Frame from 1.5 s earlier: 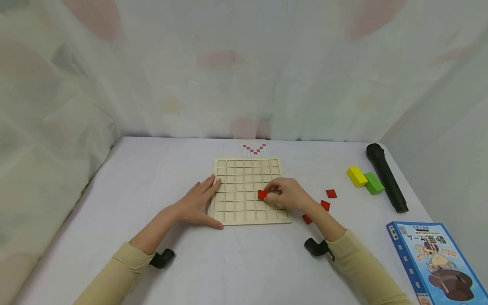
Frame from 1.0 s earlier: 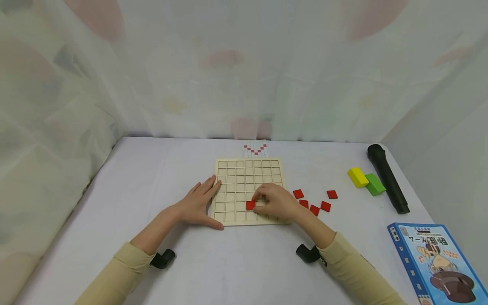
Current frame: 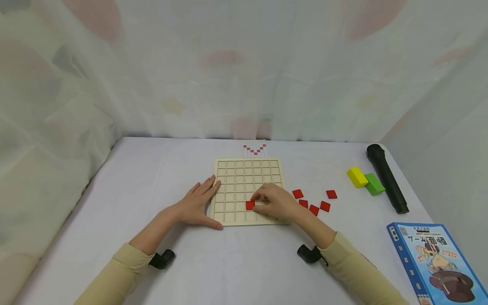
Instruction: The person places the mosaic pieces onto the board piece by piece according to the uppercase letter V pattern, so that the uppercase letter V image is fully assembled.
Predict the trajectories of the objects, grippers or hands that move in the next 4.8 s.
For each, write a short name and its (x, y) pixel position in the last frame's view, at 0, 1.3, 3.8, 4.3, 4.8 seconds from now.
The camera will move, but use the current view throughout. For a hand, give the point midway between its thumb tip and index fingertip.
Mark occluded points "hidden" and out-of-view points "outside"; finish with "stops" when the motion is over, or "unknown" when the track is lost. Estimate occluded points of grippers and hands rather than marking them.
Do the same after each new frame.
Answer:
red square mosaic tile: (297, 194) (297, 192) (240, 197) stops
right hand: (247, 206) (297, 194) (252, 194) (283, 198) (300, 205)

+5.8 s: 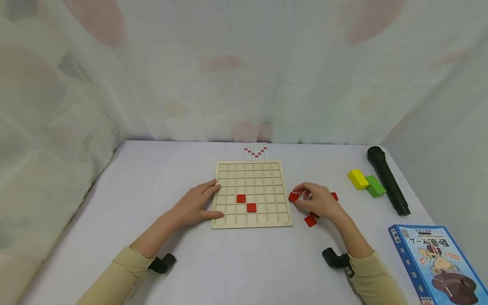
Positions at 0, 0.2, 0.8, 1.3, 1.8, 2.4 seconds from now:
red square mosaic tile: hidden hidden (257, 195) (236, 193) (232, 189) (231, 190)

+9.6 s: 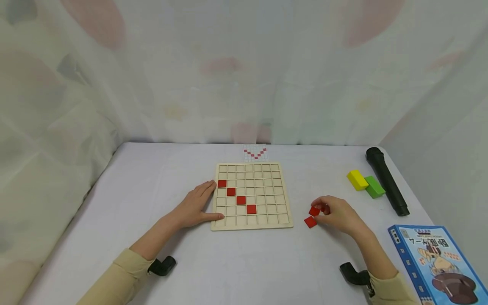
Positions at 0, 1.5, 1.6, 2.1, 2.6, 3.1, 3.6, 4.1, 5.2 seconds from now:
red square mosaic tile: (314, 211) (266, 199) (264, 199) stops
red square mosaic tile: (326, 208) (326, 208) (326, 208) (326, 208) (326, 208) (326, 208) (325, 206) (318, 202) (281, 192)
right hand: (309, 214) (260, 201) (258, 200) (256, 200) (269, 199) (307, 207) (318, 207) (313, 203) (275, 192)

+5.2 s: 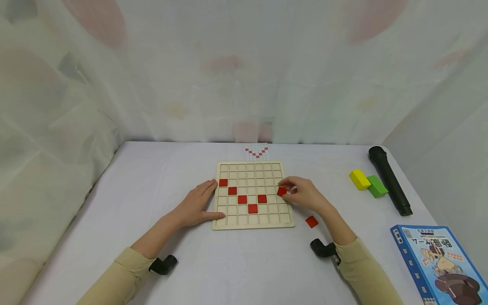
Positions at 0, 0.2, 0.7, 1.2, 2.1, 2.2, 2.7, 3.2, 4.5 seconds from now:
red square mosaic tile: (282, 191) (276, 190) (271, 189) stops
red square mosaic tile: (312, 221) (312, 221) (312, 221) (312, 221) (312, 221) (312, 221) (310, 217) (307, 211) (282, 183)
right hand: (276, 192) (270, 190) (264, 189) (265, 190) (296, 212) (301, 217) (308, 220) (305, 214) (279, 185)

